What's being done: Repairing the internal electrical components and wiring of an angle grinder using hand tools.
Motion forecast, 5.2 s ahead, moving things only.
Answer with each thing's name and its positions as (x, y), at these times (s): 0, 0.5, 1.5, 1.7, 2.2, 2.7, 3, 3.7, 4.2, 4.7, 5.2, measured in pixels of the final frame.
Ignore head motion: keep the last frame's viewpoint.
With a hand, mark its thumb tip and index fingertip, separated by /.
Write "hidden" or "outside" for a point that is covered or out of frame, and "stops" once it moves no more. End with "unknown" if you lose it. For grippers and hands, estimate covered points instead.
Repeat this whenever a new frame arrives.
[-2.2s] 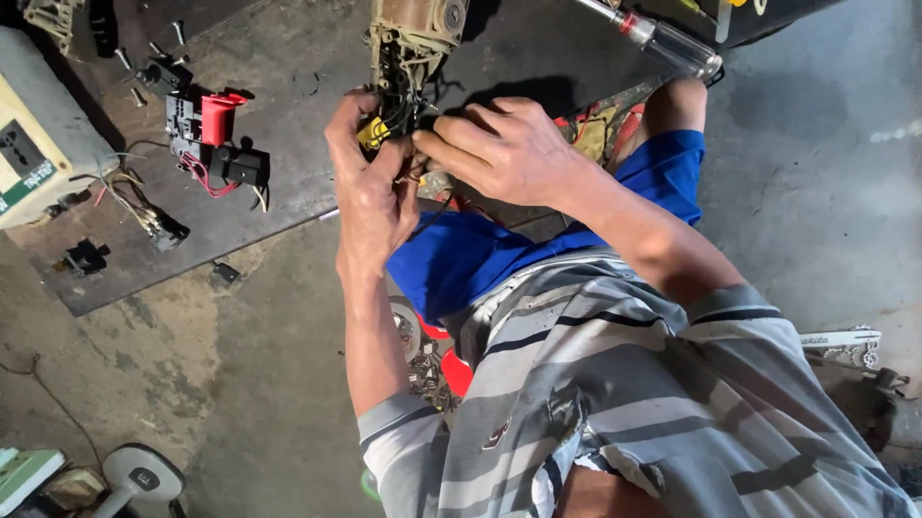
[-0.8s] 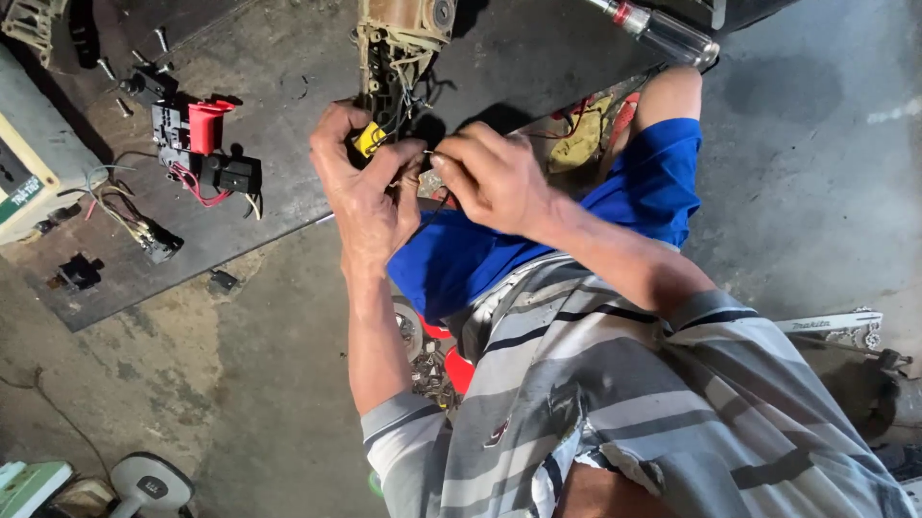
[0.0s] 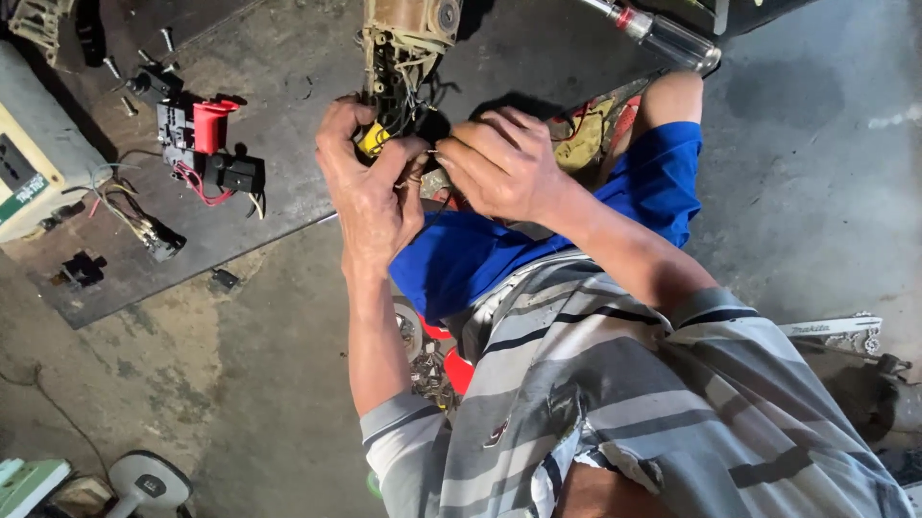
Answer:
yellow capacitor with wire leads: (373, 140) (377, 141) (382, 141) (382, 141) (387, 146) (385, 143) (386, 144) (387, 145) (382, 141) (357, 121) (391, 65)
left hand: (417, 143)/(417, 152) (422, 149)/(424, 150) (424, 149)/(422, 151) (423, 147)/(422, 152) (424, 150)/(427, 151) (423, 145)/(426, 150) (422, 149)/(428, 153) (424, 146)/(427, 150) (416, 149)/(419, 139) (406, 150)/(405, 141) (406, 124)/(406, 113)
right hand: (442, 153)/(439, 152) (449, 162)/(454, 153) (454, 163)/(455, 136) (444, 155)/(440, 146) (447, 157)/(453, 156) (454, 154)/(445, 149) (449, 152)/(452, 165) (456, 154)/(451, 145) (457, 126)/(456, 111) (413, 108)/(377, 97) (426, 81)/(439, 82)

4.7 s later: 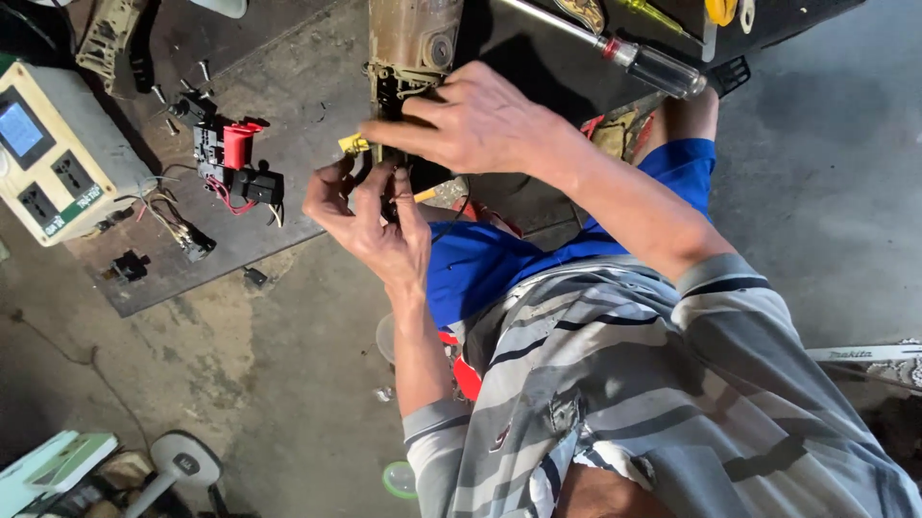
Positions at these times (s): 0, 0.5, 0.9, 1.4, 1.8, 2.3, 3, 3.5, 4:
yellow capacitor with wire leads: (353, 142) (376, 97) (390, 123) (388, 127) (384, 127) (384, 141) (392, 149) (391, 134) (391, 137)
left hand: (393, 170)/(391, 162) (393, 147)/(392, 137) (397, 148)/(394, 138) (407, 146)/(403, 145) (406, 136)/(401, 140) (404, 135)/(399, 147) (415, 141)/(405, 134) (399, 136)/(396, 139) (406, 133)/(398, 137)
right hand: (404, 131)/(371, 121) (408, 111)/(421, 111) (415, 124)/(404, 116) (418, 130)/(406, 118) (415, 128)/(408, 119) (418, 128)/(403, 129) (443, 129)/(406, 119) (412, 124)/(403, 119) (419, 123)/(401, 120)

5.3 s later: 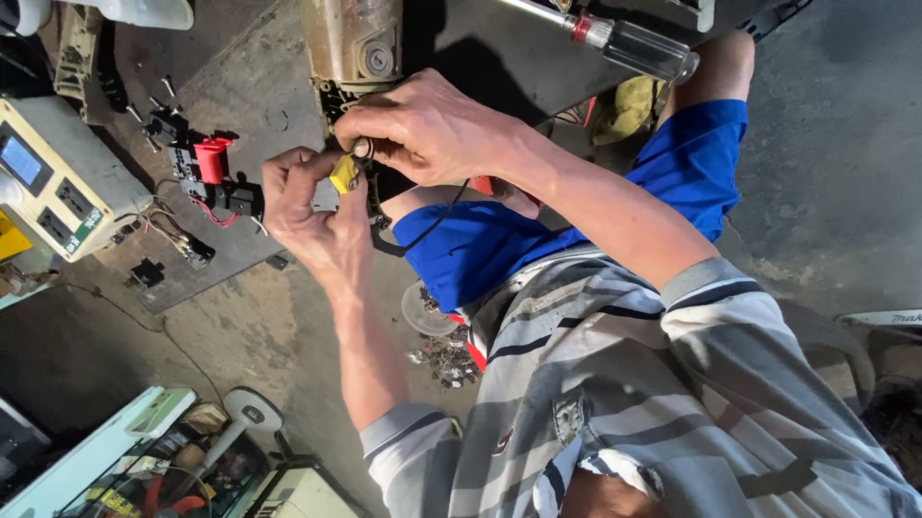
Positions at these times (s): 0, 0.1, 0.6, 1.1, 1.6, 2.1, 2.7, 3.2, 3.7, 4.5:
yellow capacitor with wire leads: (344, 174) (346, 172) (342, 166) (338, 164) (336, 159) (339, 155) (351, 160) stops
left hand: (355, 164)/(344, 155) (355, 159)/(344, 155) (346, 162)/(343, 153) (338, 166)/(336, 154) (344, 153)/(330, 137) (346, 181)/(335, 177) (362, 164)/(355, 159) (360, 160)/(349, 155) (353, 158)/(345, 153) (348, 163)/(343, 160)
right hand: (376, 143)/(347, 140) (372, 140)/(348, 141) (378, 138)/(352, 137) (371, 133)/(364, 132) (368, 138)/(370, 131) (366, 140)/(350, 131) (376, 135)/(359, 138) stops

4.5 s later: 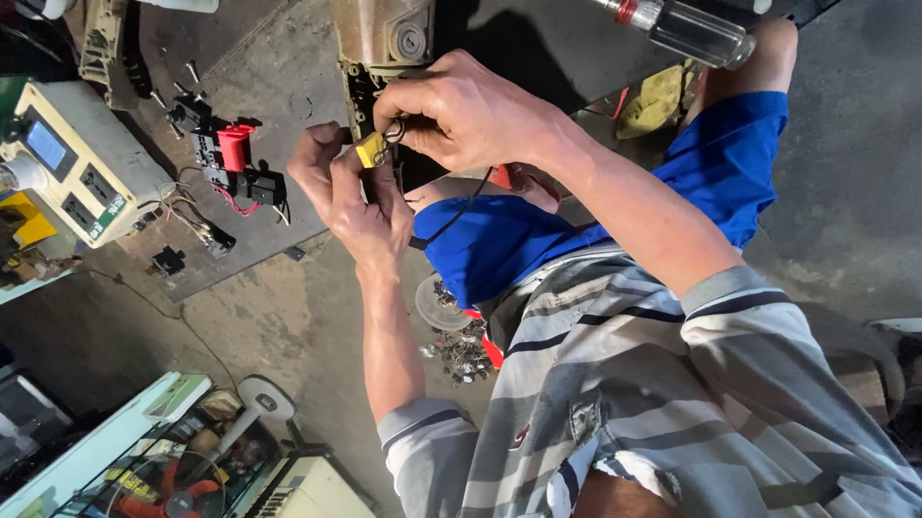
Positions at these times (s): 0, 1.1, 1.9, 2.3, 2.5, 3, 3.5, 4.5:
left hand: (372, 152)/(367, 149) (367, 159)/(368, 158) (368, 156)/(367, 157) (366, 156)/(362, 163) (373, 155)/(373, 166) (374, 164)/(367, 179) (392, 154)/(382, 167) (404, 148)/(384, 156)
right hand: (400, 131)/(385, 128) (402, 136)/(387, 133) (408, 137)/(389, 129) (411, 135)/(395, 102) (404, 173)/(395, 181) (478, 156)/(486, 148) outside unknown

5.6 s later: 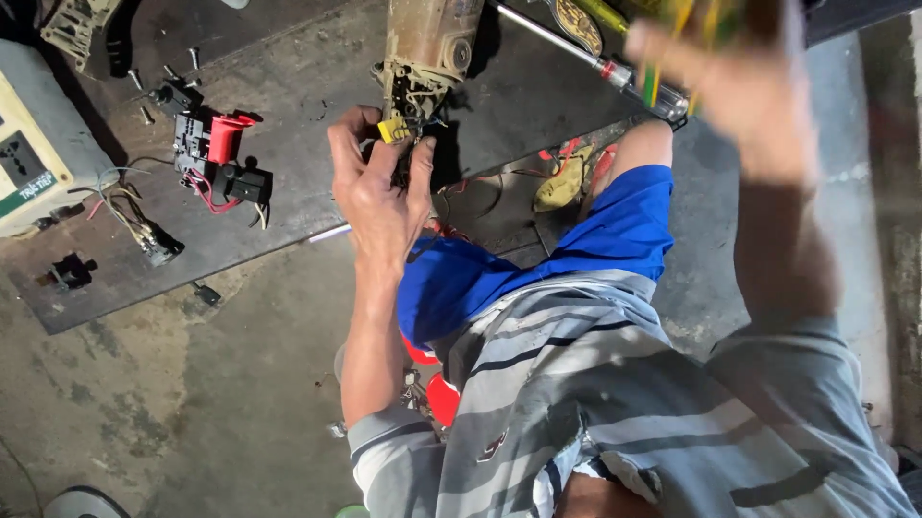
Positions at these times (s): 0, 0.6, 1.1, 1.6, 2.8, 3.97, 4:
yellow capacitor with wire leads: (393, 129) (408, 133) (400, 137) (407, 138) (417, 122) (466, 143) (466, 143)
needle-nose pliers with green and yellow handles: (677, 50) (547, 186) (502, 174) (493, 163) (505, 165) (498, 178) (497, 178)
left hand: (422, 139)/(407, 145) (424, 137)/(407, 168) (421, 143)/(414, 143) (417, 147)/(408, 153) (421, 145)/(420, 143) (424, 135)/(415, 130) (422, 132)/(416, 128)
right hand: (620, 31)/outside (539, 208)/(578, 208) (521, 208)/(554, 180) (542, 163)/(556, 184) (513, 200)/(547, 174) (496, 203)/(526, 239) (498, 206)/(527, 240)

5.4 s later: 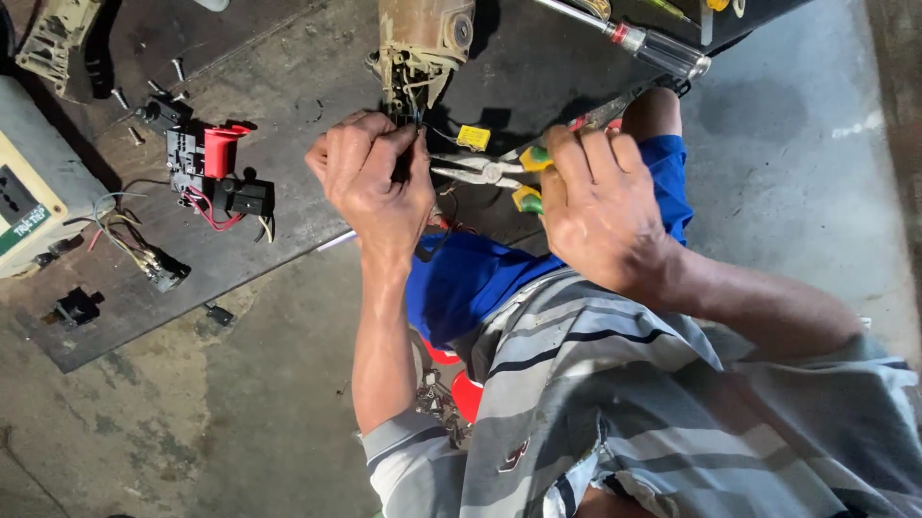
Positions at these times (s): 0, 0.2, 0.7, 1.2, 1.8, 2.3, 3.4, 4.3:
yellow capacitor with wire leads: (473, 138) (473, 138) (473, 138) (473, 138) (473, 138) (473, 138) (473, 138) (408, 130)
needle-nose pliers with green and yellow handles: (516, 177) (532, 163) (508, 149) (501, 170) (536, 75) (546, 5) outside outside
left hand: (413, 128)/(417, 141) (417, 126)/(418, 141) (411, 134)/(415, 136) (409, 134)/(421, 142) (415, 134)/(411, 136) (431, 136)/(414, 127) (426, 118)/(416, 118) (443, 118)/(406, 119)
right hand: (548, 172)/(553, 170) (575, 155)/(577, 160) (544, 136)/(549, 113) (543, 204)/(545, 187) (588, 35)/(587, 29) (535, 58)/(565, 46) (457, 105)/(412, 108) (410, 123)/(400, 117)

